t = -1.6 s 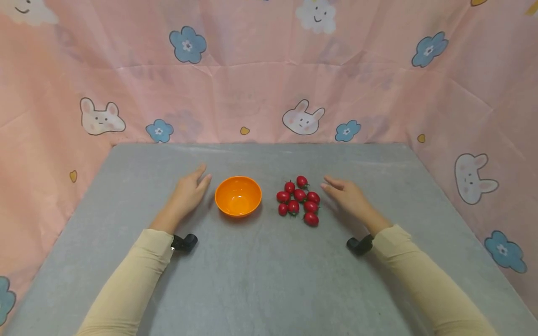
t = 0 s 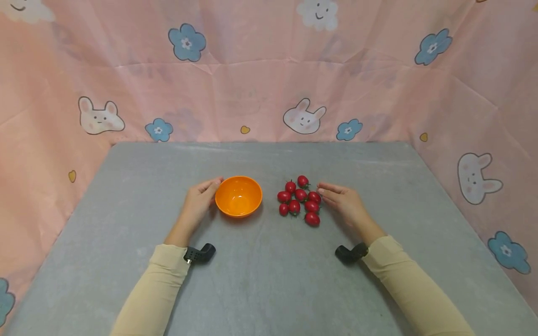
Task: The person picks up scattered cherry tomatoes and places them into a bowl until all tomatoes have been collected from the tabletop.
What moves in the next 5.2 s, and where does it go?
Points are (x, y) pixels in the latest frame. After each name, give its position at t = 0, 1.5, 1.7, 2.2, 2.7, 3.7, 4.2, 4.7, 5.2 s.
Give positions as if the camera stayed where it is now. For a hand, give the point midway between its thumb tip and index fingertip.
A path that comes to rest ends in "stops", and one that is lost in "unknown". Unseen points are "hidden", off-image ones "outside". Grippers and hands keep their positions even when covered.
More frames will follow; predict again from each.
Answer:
red cherry tomato: (314, 198) (313, 197) (313, 197) (313, 196) (314, 194) (303, 188) (293, 187) (279, 185) (268, 185)
right hand: (326, 186) (321, 192) (320, 192) (321, 192) (323, 189) (312, 182) (300, 181) (287, 180) (276, 180)

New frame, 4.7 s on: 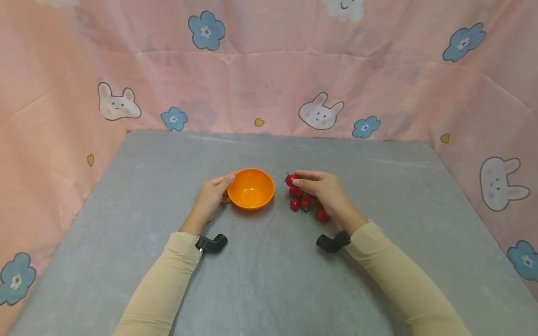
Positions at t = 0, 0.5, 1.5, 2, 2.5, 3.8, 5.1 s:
red cherry tomato: (292, 180) (281, 180) (265, 179) (255, 182) (247, 187) (249, 194) (250, 196)
right hand: (301, 176) (289, 175) (273, 175) (263, 178) (255, 183) (252, 190) (319, 185)

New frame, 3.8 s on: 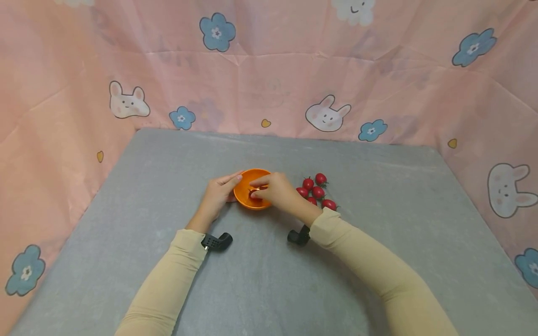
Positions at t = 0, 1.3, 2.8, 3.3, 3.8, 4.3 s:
red cherry tomato: (330, 205) (330, 205) (329, 204) (329, 203) (327, 193) (315, 186)
right hand: (258, 190) (325, 187) (337, 200) (337, 200) (335, 190) (324, 186)

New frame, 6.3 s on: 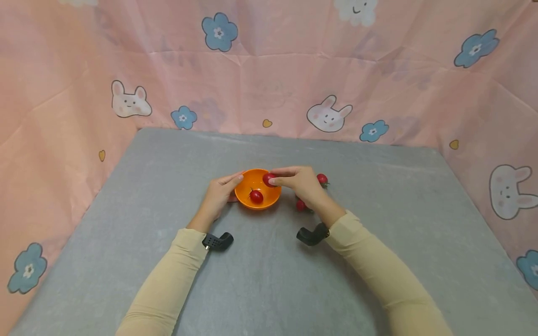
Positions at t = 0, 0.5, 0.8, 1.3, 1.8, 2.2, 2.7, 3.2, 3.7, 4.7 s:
red cherry tomato: (270, 179) (260, 179) (256, 180) (254, 184) (253, 186) stops
right hand: (277, 176) (268, 175) (264, 176) (261, 182) (259, 184) (260, 184) (275, 172) (311, 160) (331, 162) (335, 172)

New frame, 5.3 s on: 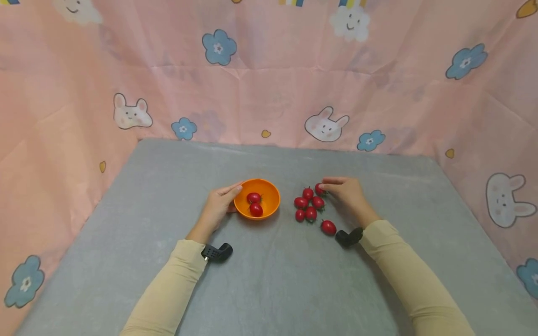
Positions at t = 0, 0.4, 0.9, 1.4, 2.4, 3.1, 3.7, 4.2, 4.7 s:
red cherry tomato: (320, 189) (320, 189) (321, 187) (321, 181) (296, 177) (278, 180) (265, 184) (261, 190) (263, 199)
right hand: (329, 183) (327, 185) (329, 184) (328, 178) (302, 172) (286, 176) (271, 179) (267, 188) (265, 196)

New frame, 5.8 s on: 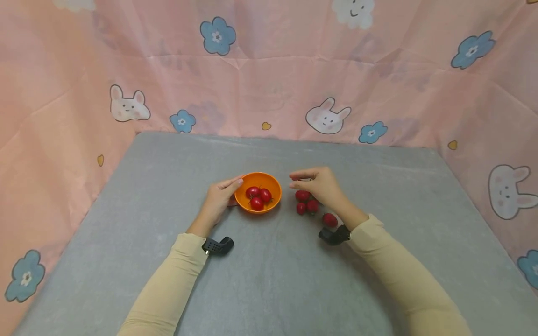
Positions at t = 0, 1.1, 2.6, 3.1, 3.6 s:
red cherry tomato: (319, 195) (319, 195) (319, 194) (319, 186) (306, 180)
right hand: (297, 180) (328, 185) (326, 192) (327, 185) (314, 178)

